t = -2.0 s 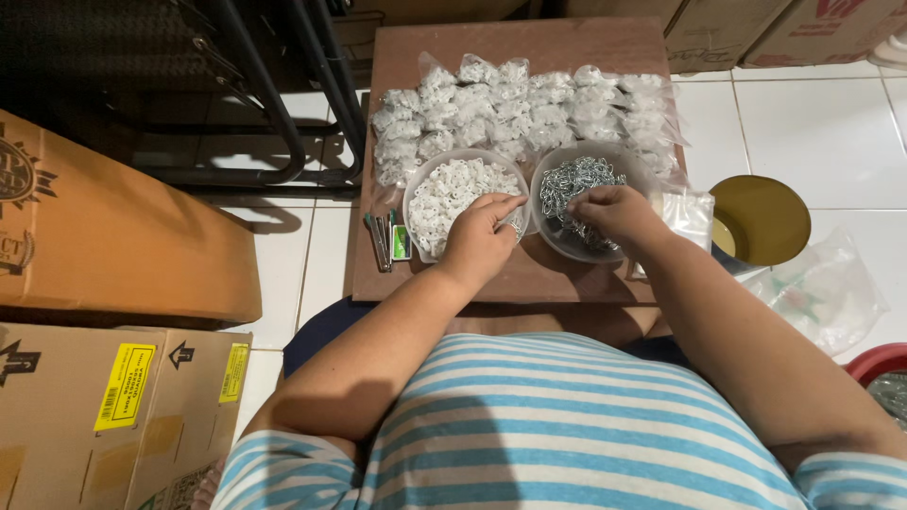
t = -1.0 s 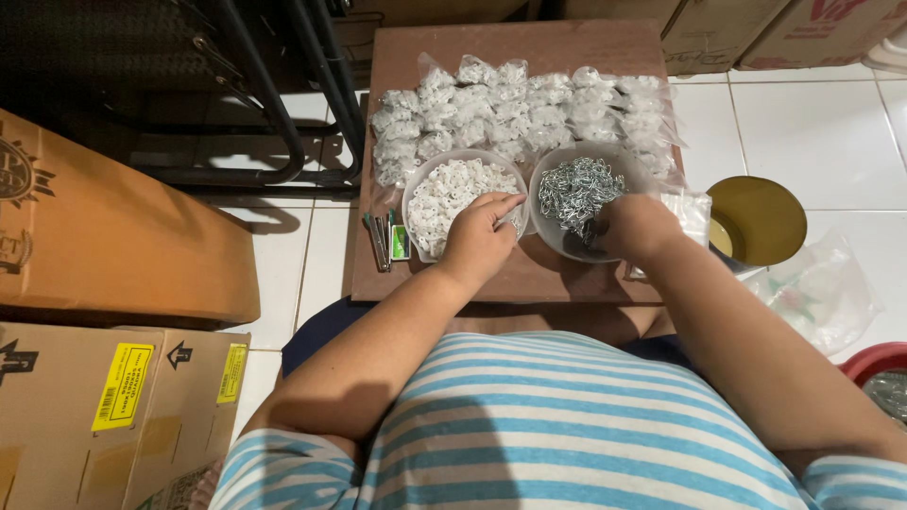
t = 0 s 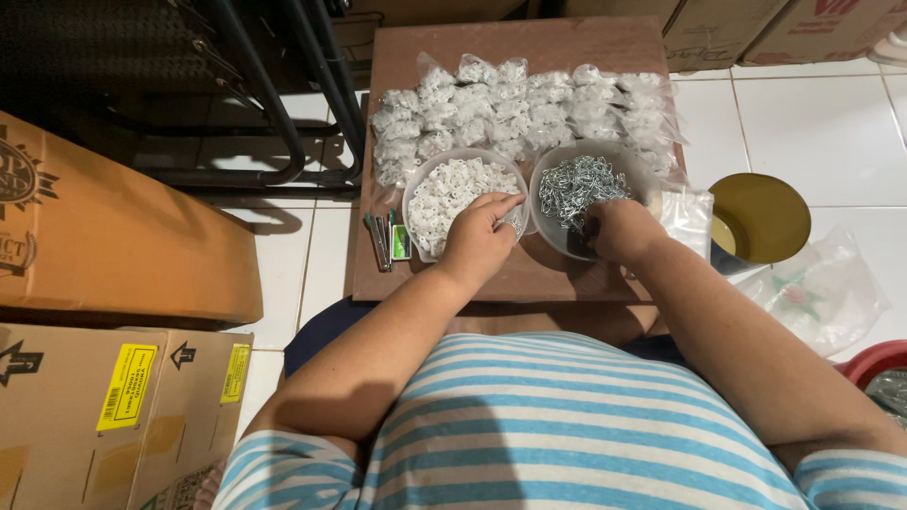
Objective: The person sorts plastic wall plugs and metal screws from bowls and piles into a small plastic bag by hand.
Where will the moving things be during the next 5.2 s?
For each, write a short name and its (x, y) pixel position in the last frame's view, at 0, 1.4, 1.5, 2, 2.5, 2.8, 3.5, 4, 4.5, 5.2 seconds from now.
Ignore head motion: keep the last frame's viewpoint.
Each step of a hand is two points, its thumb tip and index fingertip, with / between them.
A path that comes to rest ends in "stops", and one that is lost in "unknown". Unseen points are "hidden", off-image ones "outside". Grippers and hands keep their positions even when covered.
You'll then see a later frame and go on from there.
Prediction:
right hand: (593, 241)/(589, 227) (605, 257)/(603, 240) (615, 247)/(606, 239) (598, 223)/(600, 226) (591, 221)/(589, 223) (582, 217)/(577, 213) (600, 239)/(588, 216) (591, 241)/(591, 230) (601, 234)/(601, 226) (598, 215)/(598, 210)

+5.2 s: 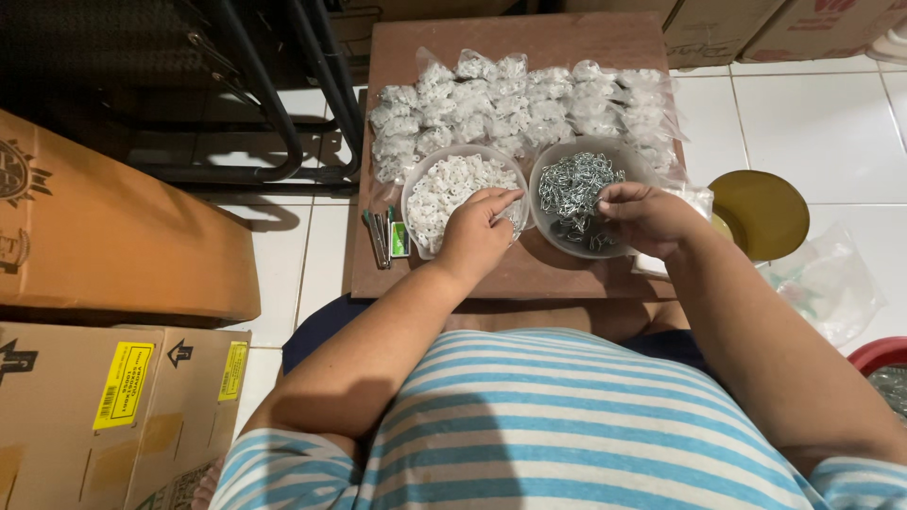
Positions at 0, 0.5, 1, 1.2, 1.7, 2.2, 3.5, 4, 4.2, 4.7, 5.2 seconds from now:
small clear plastic bag: (510, 215) (512, 215) (512, 216) (512, 215) (513, 216) (504, 216) (452, 214) (452, 211) (454, 210) (459, 208) (467, 208)
pinch of silver metal fasteners: (602, 214) (593, 217) (593, 222) (592, 221) (584, 210) (512, 204) hidden hidden hidden hidden hidden
pinch of white plastic pieces: hidden hidden hidden hidden hidden hidden (487, 216) (488, 209) (491, 210) (492, 210) (472, 196)
left hand: (500, 227)/(525, 195) (501, 227)/(526, 195) (502, 228)/(524, 195) (502, 228)/(526, 195) (501, 226)/(525, 192) (492, 217)/(514, 185) (438, 211)/(451, 173) (443, 213)/(458, 176) (445, 213)/(460, 177) (449, 216)/(465, 177) (469, 219)/(479, 184)
right hand: (597, 210)/(598, 205) (591, 207)/(591, 209) (591, 216)/(589, 215) (590, 220)/(591, 212) (582, 210)/(582, 200) (519, 214)/(516, 209) (486, 227)/(481, 213) (488, 209)/(481, 205) (493, 209)/(487, 205) (497, 208)/(490, 205) (482, 193)/(474, 185)

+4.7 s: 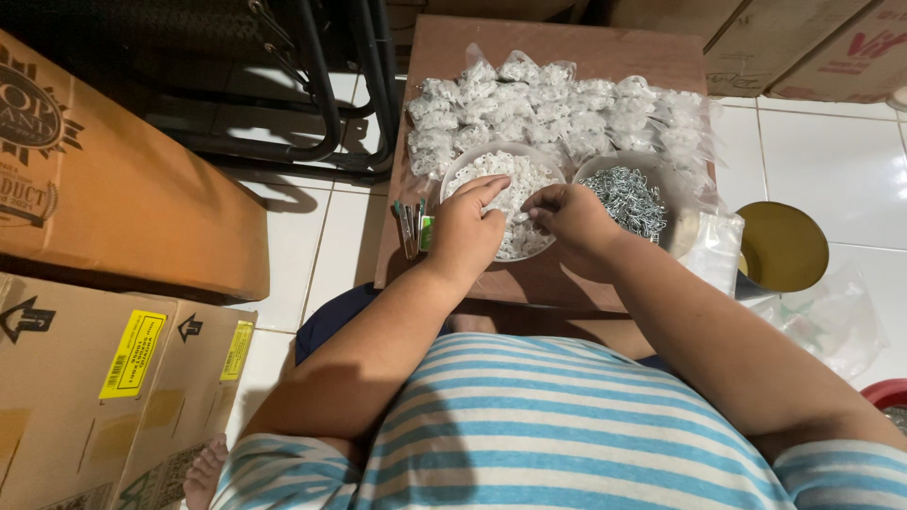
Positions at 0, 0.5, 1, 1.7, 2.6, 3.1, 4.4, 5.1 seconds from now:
pinch of white plastic pieces: (524, 215) (514, 199) hidden hidden hidden hidden hidden hidden
pinch of white plastic pieces: hidden hidden hidden (519, 226) (539, 213) (540, 195) hidden hidden
left hand: (489, 216)/(510, 179) (509, 222)/(522, 188) (513, 222)/(521, 186) (491, 215)/(506, 176) (496, 218)/(509, 178) (505, 220)/(521, 185) (490, 214)/(501, 171) (488, 213)/(499, 171)
right hand: (530, 214)/(522, 210) (525, 197)/(517, 188) (520, 204)/(515, 187) (524, 238)/(516, 219) (550, 199)/(538, 201) (544, 200)/(542, 177) (528, 226)/(522, 217) (526, 223)/(522, 212)

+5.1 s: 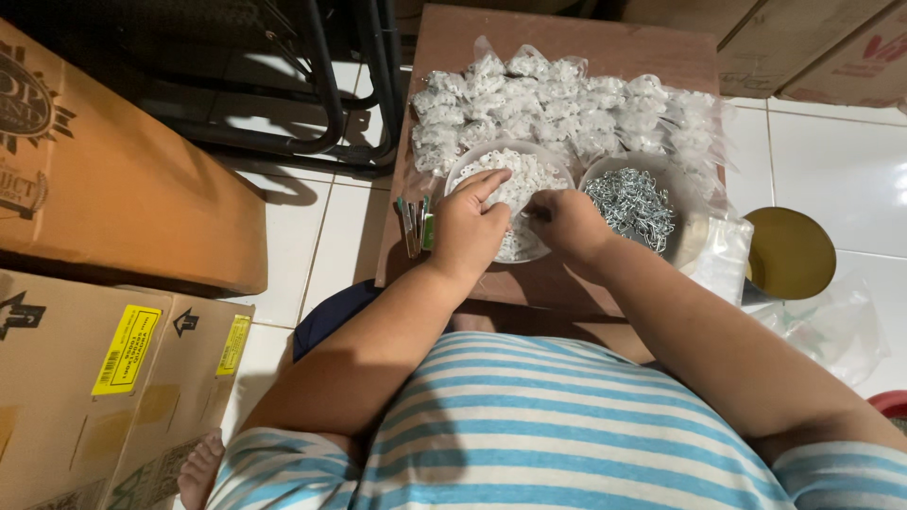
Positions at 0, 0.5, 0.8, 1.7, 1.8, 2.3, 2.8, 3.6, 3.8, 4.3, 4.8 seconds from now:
pinch of white plastic pieces: (527, 215) (524, 224) (534, 210) (531, 187) hidden hidden hidden hidden hidden hidden hidden
pinch of white plastic pieces: hidden hidden hidden hidden hidden (533, 222) (528, 220) (540, 194) (526, 197) (520, 199) hidden
left hand: (495, 215)/(508, 172) (497, 217)/(509, 174) (498, 219)/(511, 175) (513, 221)/(523, 181) (510, 220)/(523, 178) (504, 219)/(517, 176) stops
right hand: (531, 224)/(528, 212) (526, 229)/(523, 220) (532, 216)/(523, 204) (532, 202)/(531, 171) (531, 201)/(537, 183) (543, 226)/(537, 216) (531, 227)/(536, 225) (540, 205)/(534, 184) (529, 207)/(521, 192) (530, 209)/(525, 198) (536, 238)/(534, 230)

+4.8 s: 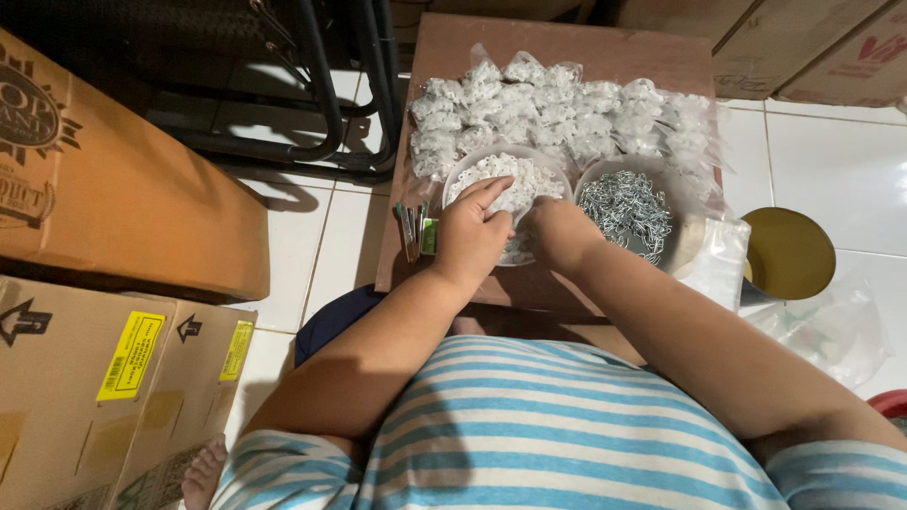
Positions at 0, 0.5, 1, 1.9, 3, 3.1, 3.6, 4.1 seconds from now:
pinch of white plastic pieces: hidden hidden (531, 228) (526, 196) hidden hidden hidden hidden
pinch of white plastic pieces: hidden hidden hidden hidden (516, 227) (516, 228) (518, 231) (544, 186)
right hand: (534, 240)/(531, 233) (534, 239)/(534, 235) (541, 238)/(532, 231) (523, 207)/(532, 192) (523, 243)/(514, 223) (524, 238)/(516, 223) (523, 237)/(515, 232) (545, 193)/(537, 178)

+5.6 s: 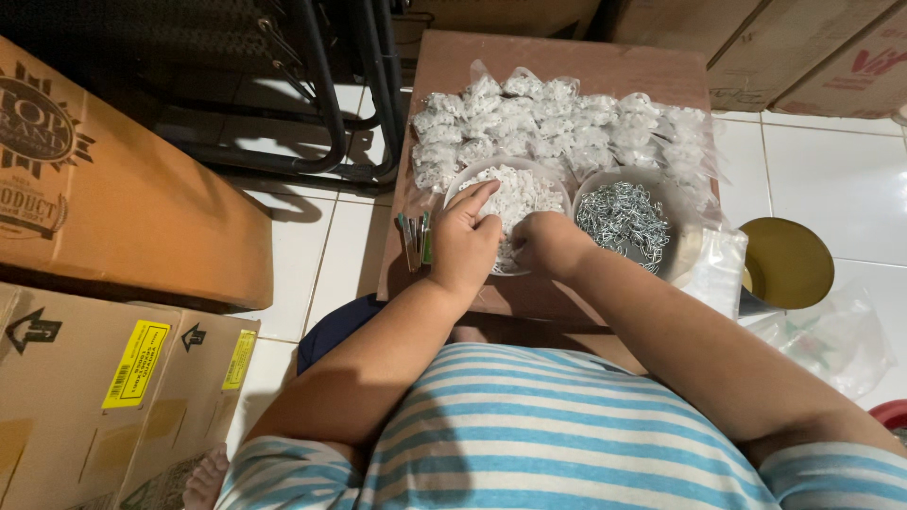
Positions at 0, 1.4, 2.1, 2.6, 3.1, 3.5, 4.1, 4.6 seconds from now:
pinch of white plastic pieces: (514, 246) (508, 203) (512, 202) hidden hidden hidden hidden hidden
pinch of white plastic pieces: hidden hidden hidden (531, 219) (511, 200) hidden hidden hidden
left hand: (487, 224)/(496, 181) (507, 231)/(520, 192) (504, 226)/(516, 193) (493, 229)/(503, 185) (500, 229)/(510, 185) (493, 229)/(503, 185) stops
right hand: (521, 259)/(518, 249) (525, 208)/(512, 197) (531, 203)/(515, 190) (541, 231)/(533, 228) (524, 205)/(515, 189) (526, 255)/(522, 240) (532, 255)/(525, 246) (534, 241)/(527, 238)

